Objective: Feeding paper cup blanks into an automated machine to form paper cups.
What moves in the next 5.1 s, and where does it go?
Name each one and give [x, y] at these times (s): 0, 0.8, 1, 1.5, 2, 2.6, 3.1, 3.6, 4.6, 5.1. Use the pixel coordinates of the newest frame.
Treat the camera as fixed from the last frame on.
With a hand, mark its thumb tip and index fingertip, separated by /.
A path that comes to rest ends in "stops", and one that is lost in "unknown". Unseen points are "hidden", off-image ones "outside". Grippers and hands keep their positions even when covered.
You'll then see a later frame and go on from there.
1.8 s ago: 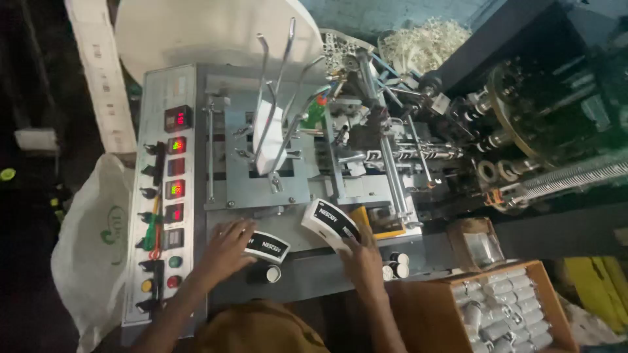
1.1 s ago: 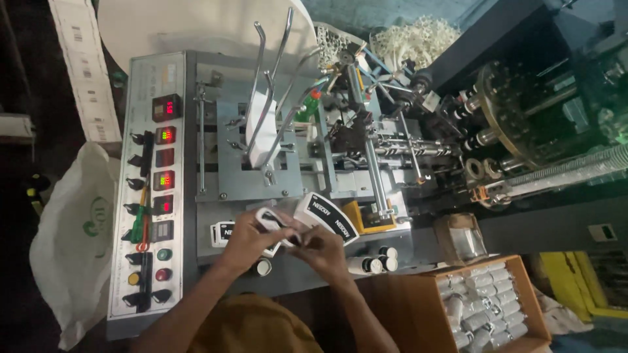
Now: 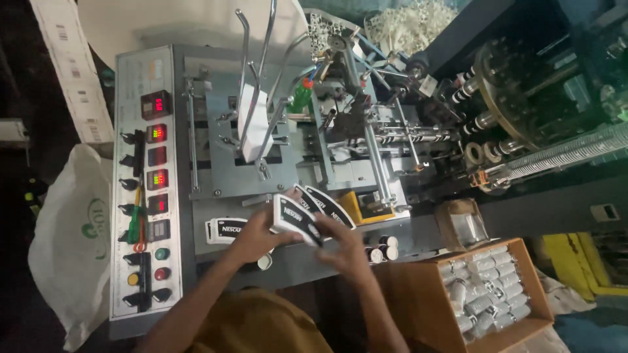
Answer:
small bunch of Nescafe cup blanks: [296, 220] [188, 187] [250, 227] [249, 227] [325, 209] [320, 209] [312, 216] [288, 222] [314, 210] [316, 208]
left hand: [298, 237]/[293, 192] [211, 200]/[191, 166] [248, 229]/[242, 203] [249, 241]/[237, 190] [230, 251]/[239, 209] [241, 254]/[257, 211] [300, 235]/[288, 192] [295, 239]/[294, 210] [252, 255]/[253, 211] [281, 239]/[278, 210]
right hand: [316, 245]/[318, 215] [266, 247]/[268, 236] [267, 257]/[276, 227] [263, 253]/[267, 236] [297, 253]/[301, 235] [328, 228]/[335, 215] [323, 238]/[330, 219] [290, 259]/[290, 230] [304, 236]/[312, 227] [325, 230]/[332, 214]

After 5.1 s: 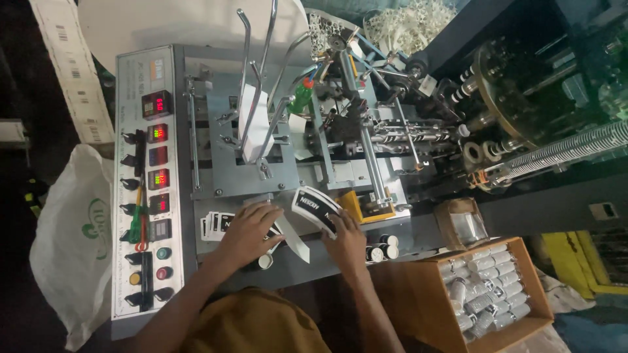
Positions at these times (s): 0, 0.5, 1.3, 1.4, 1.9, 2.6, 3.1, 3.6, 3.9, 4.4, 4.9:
small bunch of Nescafe cup blanks: [317, 209] [292, 224] [255, 233] [325, 213] [321, 210] [326, 206] [295, 228] [286, 223] [271, 221] [257, 233] [328, 207]
left hand: [282, 239]/[279, 211] [294, 243]/[294, 207] [237, 245]/[244, 213] [235, 247]/[243, 215] [233, 245]/[243, 213] [286, 235]/[279, 201] [296, 234]/[275, 176] [290, 247]/[295, 208] [283, 228]/[284, 215] [241, 242]/[247, 211] [279, 232]/[273, 201]
right hand: [326, 231]/[333, 214] [296, 259]/[292, 234] [265, 261]/[266, 240] [278, 265]/[286, 231] [337, 229]/[341, 226] [338, 229]/[347, 218] [302, 275]/[304, 231] [294, 264]/[289, 231] [291, 247]/[297, 239] [271, 255]/[274, 237] [343, 232]/[350, 216]

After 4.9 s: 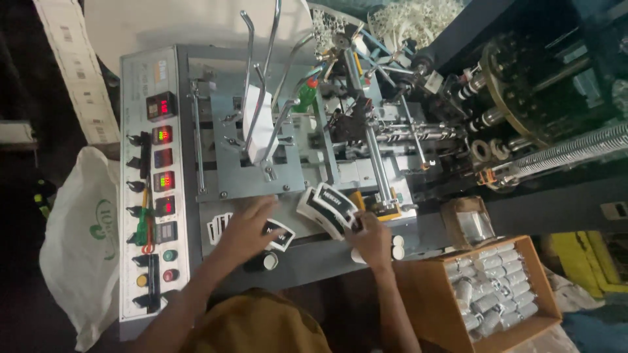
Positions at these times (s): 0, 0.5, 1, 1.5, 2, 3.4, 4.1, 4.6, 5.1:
small bunch of Nescafe cup blanks: [332, 207] [287, 220] [263, 228] [327, 207] [293, 225] [266, 218] [329, 212] [323, 212] [321, 207]
left hand: [282, 231]/[277, 200] [297, 243]/[300, 213] [243, 238]/[249, 207] [287, 232]/[278, 200] [298, 246]/[300, 210] [266, 229]/[263, 201] [245, 246]/[256, 217] [260, 246]/[257, 204] [298, 235]/[286, 200]
right hand: [346, 233]/[354, 216] [300, 253]/[303, 232] [275, 246]/[279, 227] [344, 232]/[349, 217] [301, 265]/[298, 230] [281, 247]/[288, 238] [300, 229]/[298, 228] [327, 238]/[335, 226] [336, 240]/[339, 221]

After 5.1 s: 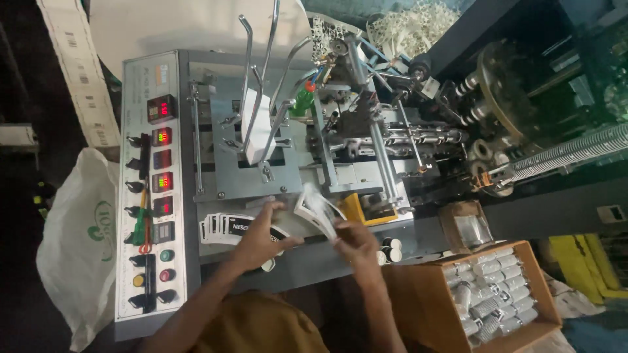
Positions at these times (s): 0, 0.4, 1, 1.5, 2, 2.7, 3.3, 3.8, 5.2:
small bunch of Nescafe cup blanks: [320, 210] [293, 230] [282, 220] [202, 182] [270, 219] [320, 211] [293, 226] [274, 207] [273, 215]
left hand: [297, 237]/[285, 203] [296, 239]/[293, 187] [289, 239]/[290, 214] [224, 199]/[205, 160] [274, 222]/[274, 208] [240, 245]/[247, 204] [297, 247]/[296, 205] [264, 230]/[249, 165] [287, 224]/[285, 205]
right hand: [334, 242]/[338, 224] [300, 273]/[304, 239] [289, 256]/[293, 236] [276, 248]/[278, 235] [286, 245]/[300, 241] [316, 232]/[321, 216] [301, 261]/[302, 220] [282, 235]/[291, 218] [292, 237]/[299, 225]

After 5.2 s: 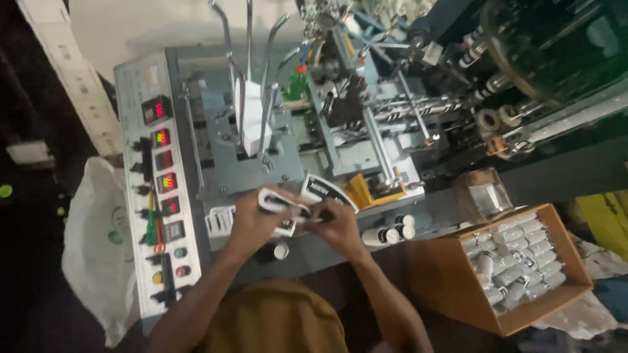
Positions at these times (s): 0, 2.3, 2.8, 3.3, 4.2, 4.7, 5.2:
thick stack of Nescafe cup blanks: [228, 221] [228, 221] [228, 221] [228, 221] [271, 215] [269, 215] [263, 212]
short stack of formed paper cups: hidden outside outside [472, 177] [444, 147] stops
right hand: [303, 225]/[309, 212] outside [627, 108]/outside [455, 187]/[463, 172] [379, 229]/[385, 217] [329, 212]/[315, 208] [288, 208]/[288, 200]

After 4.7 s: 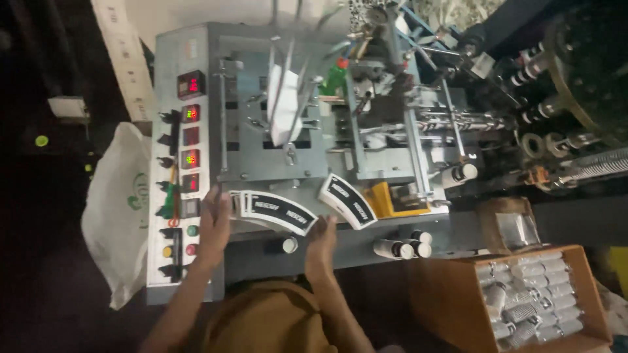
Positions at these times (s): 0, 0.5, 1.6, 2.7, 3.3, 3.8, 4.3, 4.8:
thick stack of Nescafe cup blanks: [273, 211] [254, 206] [242, 219] [248, 219] [274, 233] [242, 249] [249, 249] [264, 233]
left hand: [233, 198]/[226, 185] [245, 204]/[236, 187] [244, 232]/[234, 187] [253, 231]/[245, 149] [293, 251]/[286, 199] [284, 254]/[273, 231] [291, 235]/[284, 220] [296, 247]/[272, 217]
right hand: [332, 219]/[319, 212] [292, 208]/[294, 199] [272, 238]/[276, 194] [253, 240]/[279, 201] [265, 234]/[278, 204] [253, 243]/[231, 226] [246, 234]/[218, 215] [257, 180]/[240, 168]

